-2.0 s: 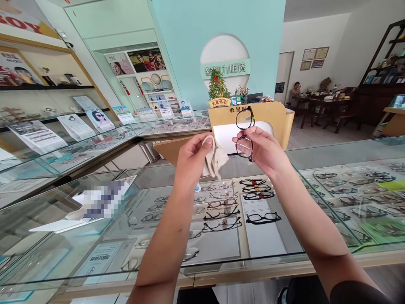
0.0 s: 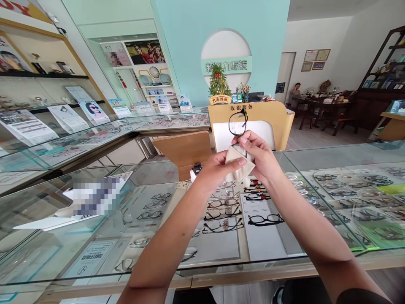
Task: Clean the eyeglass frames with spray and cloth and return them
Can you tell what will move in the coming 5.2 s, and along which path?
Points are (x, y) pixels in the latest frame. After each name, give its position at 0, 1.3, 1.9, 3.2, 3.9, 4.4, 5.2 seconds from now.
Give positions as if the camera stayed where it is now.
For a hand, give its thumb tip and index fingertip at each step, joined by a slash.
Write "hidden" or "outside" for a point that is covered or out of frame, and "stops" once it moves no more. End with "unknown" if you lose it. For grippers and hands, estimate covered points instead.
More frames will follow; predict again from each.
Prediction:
black oval-rim eyeglasses: (239, 138) (233, 140) (235, 138) (227, 159) (231, 158) (228, 158) (245, 158)
beige cleaning cloth: (238, 165) (222, 163) (224, 162) (211, 157) (207, 159) (203, 160) (177, 217)
left hand: (247, 160)/(243, 161) (227, 141)/(233, 150) (225, 140)/(233, 151) (220, 137)/(220, 149) (222, 143)/(223, 150) (209, 134)/(216, 151) (182, 214)/(177, 217)
right hand: (240, 138)/(243, 144) (231, 141)/(234, 148) (233, 142)/(236, 147) (226, 157)/(229, 161) (228, 156)/(228, 161) (226, 157)/(227, 164) (248, 155)/(245, 161)

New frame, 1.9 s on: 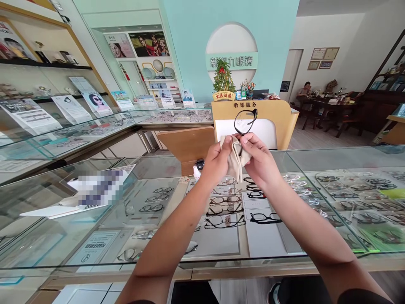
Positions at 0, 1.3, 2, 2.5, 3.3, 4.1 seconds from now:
black oval-rim eyeglasses: (242, 135) (234, 155) (237, 155) (235, 154) (253, 156) (225, 160)
beige cleaning cloth: (236, 158) (226, 152) (222, 154) (223, 154) (180, 211) (206, 178)
left hand: (232, 136)/(239, 148) (227, 134)/(226, 146) (230, 139)/(229, 146) (217, 129)/(222, 147) (184, 209)/(179, 212) (191, 155)/(199, 149)
right hand: (241, 138)/(243, 144) (233, 154)/(235, 158) (235, 153)/(234, 158) (234, 153)/(233, 160) (257, 152)/(253, 158) (223, 169)/(219, 170)

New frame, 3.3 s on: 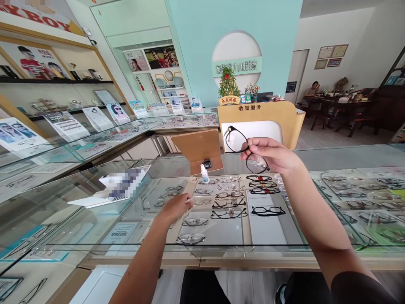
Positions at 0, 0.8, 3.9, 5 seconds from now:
black oval-rim eyeglasses: (247, 150) (227, 157) (266, 135) (239, 119)
beige cleaning cloth: (189, 201) (210, 165) (187, 194) (187, 194)
left hand: (193, 202)/(189, 204) (198, 153)/(205, 148) unknown
right hand: (249, 147)/(248, 153) (225, 164)/(222, 166) (269, 132)/(268, 140) (252, 138)/(265, 110)

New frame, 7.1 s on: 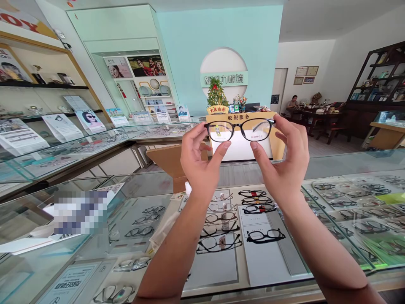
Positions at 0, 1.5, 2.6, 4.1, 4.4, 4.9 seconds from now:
black oval-rim eyeglasses: (238, 127) (237, 127) (240, 134) (245, 129) (242, 137) (243, 131)
left hand: (229, 144)/(205, 125) (229, 145)/(203, 126) (231, 151)/(203, 129) (225, 135)/(226, 137) (234, 137)/(240, 147) (233, 136)/(245, 150)
right hand: (256, 144)/(270, 116) (253, 144)/(275, 113) (277, 131)/(273, 129) (256, 144)/(255, 136) (241, 156)/(246, 148) (247, 147)/(245, 147)

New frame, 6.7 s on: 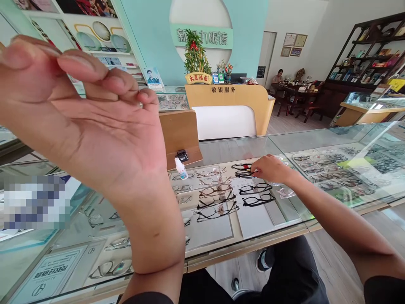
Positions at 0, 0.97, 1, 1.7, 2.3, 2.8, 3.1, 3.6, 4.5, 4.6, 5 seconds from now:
black round-rim eyeglasses with orange tag: (249, 174) (244, 117) (244, 117) (242, 116) (241, 117) (253, 121) (253, 115) (256, 111) (294, 87) stops
left hand: (36, 9)/(55, 69) (233, 119)/(219, 125) (234, 121)/(220, 125) (247, 128)/(233, 123) (247, 124)/(233, 119) (211, 109)/(219, 107) (206, 106)/(206, 91) (254, 120)/(245, 126) (232, 128)/(213, 134) (234, 141)/(217, 142) (243, 160)/(223, 156)
right hand: (255, 172)/(252, 173) (254, 122)/(244, 123) (254, 122)/(245, 123) (248, 118)/(247, 122) (246, 116)/(247, 115) (254, 119)/(258, 122) (255, 115)/(259, 119) (264, 107)/(262, 115) (298, 84)/(296, 95) (297, 86)/(296, 96) (299, 88)/(304, 93)

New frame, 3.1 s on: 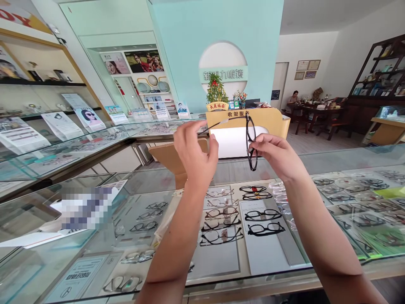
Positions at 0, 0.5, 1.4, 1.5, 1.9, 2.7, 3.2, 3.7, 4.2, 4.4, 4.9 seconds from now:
small white spray bottle: (190, 190) (190, 190) (190, 190) (190, 190) (190, 190) (190, 190) (192, 190) (201, 163) (207, 159) (202, 160) (197, 159)
black round-rim eyeglasses with orange tag: (251, 144) (252, 141) (282, 122) (281, 122) (283, 123) (268, 130) (259, 136) (254, 141) (247, 144) (240, 149) (223, 162)
left hand: (210, 138)/(210, 127) (249, 149)/(244, 153) (225, 160)/(215, 161) (223, 172)/(218, 168) (229, 189)/(220, 182) (177, 173)/(171, 189) (200, 187)/(192, 185) (213, 157)/(205, 159) (224, 154)/(218, 157) (218, 149)/(214, 158) (206, 147)/(205, 156)
right hand: (251, 144)/(256, 147) (255, 140)/(255, 145) (283, 121)/(284, 129) (282, 123)/(284, 130) (284, 124)/(289, 128) (269, 132)/(274, 135) (261, 133)/(264, 139) (254, 139)/(260, 144) (245, 143)/(253, 146) (238, 147)/(245, 152) (221, 158)/(225, 164)

